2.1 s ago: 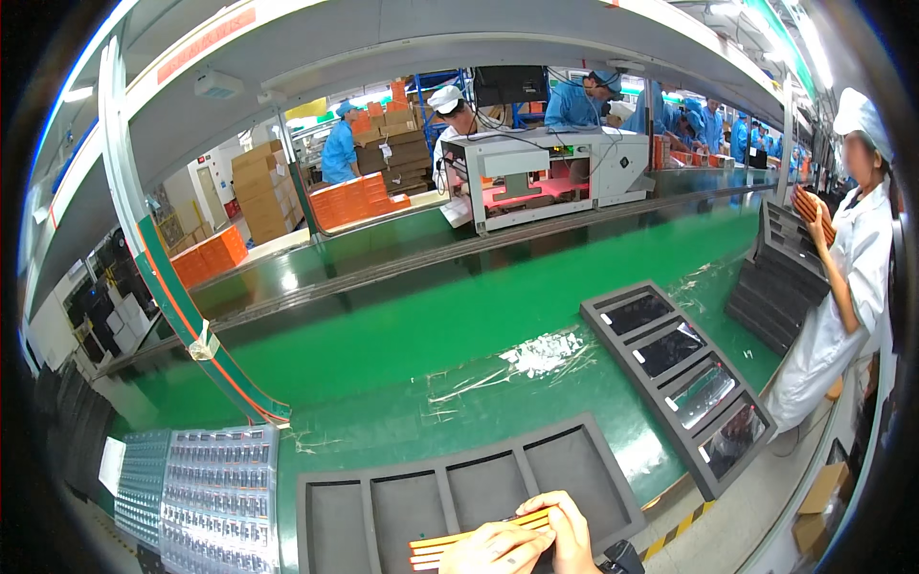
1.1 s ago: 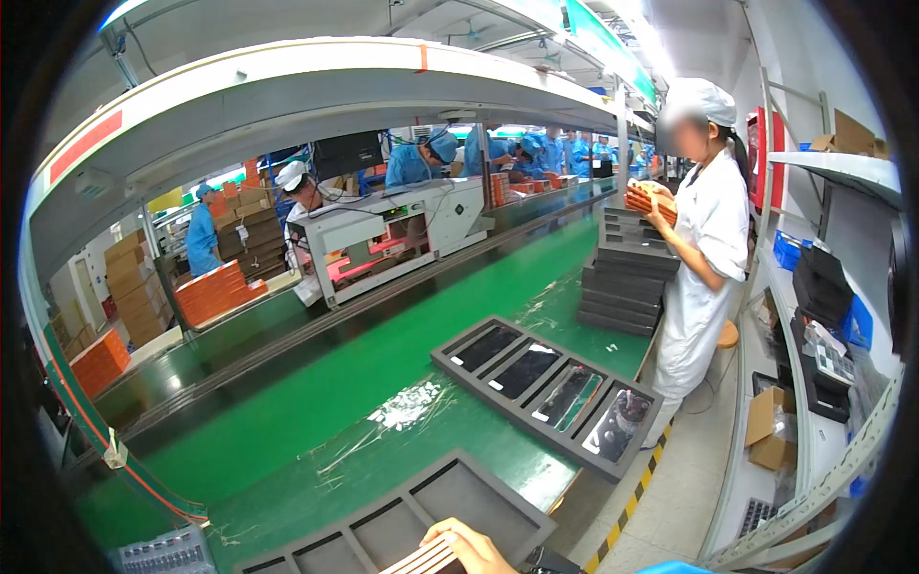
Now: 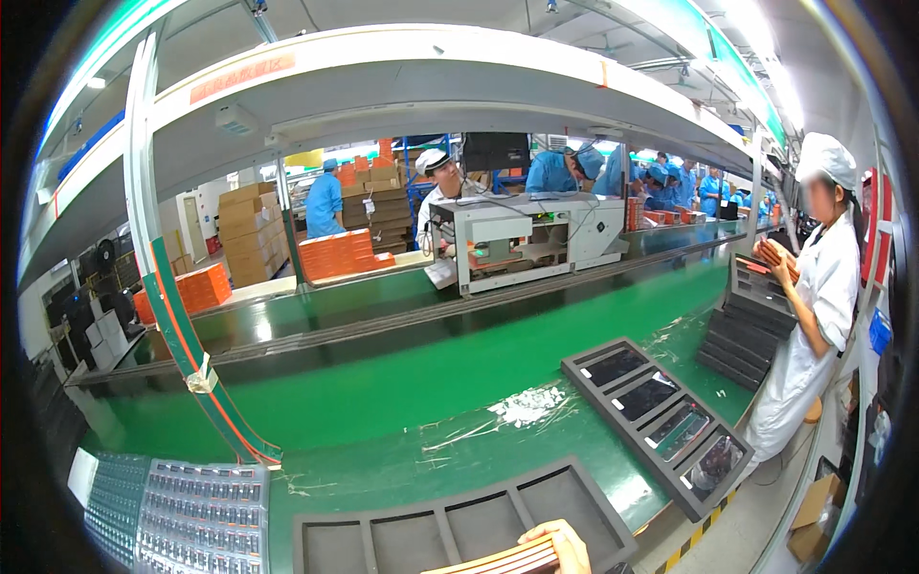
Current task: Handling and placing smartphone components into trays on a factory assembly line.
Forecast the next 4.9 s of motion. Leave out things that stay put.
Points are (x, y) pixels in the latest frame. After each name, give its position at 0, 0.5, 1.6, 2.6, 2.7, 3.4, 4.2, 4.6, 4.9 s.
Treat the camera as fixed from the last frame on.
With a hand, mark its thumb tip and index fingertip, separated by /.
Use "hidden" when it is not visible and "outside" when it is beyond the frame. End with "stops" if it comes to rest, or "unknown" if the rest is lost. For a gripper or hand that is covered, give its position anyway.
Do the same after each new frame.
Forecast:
left hand: outside/(386, 547) outside outside/(439, 563) outside/(440, 567) stops
right hand: (561, 533)/(534, 541) (560, 533)/(533, 543) (560, 540)/(538, 545) (552, 544)/(530, 546) (552, 544)/(530, 547) (547, 546)/(526, 549) (553, 546)/(531, 548) stops

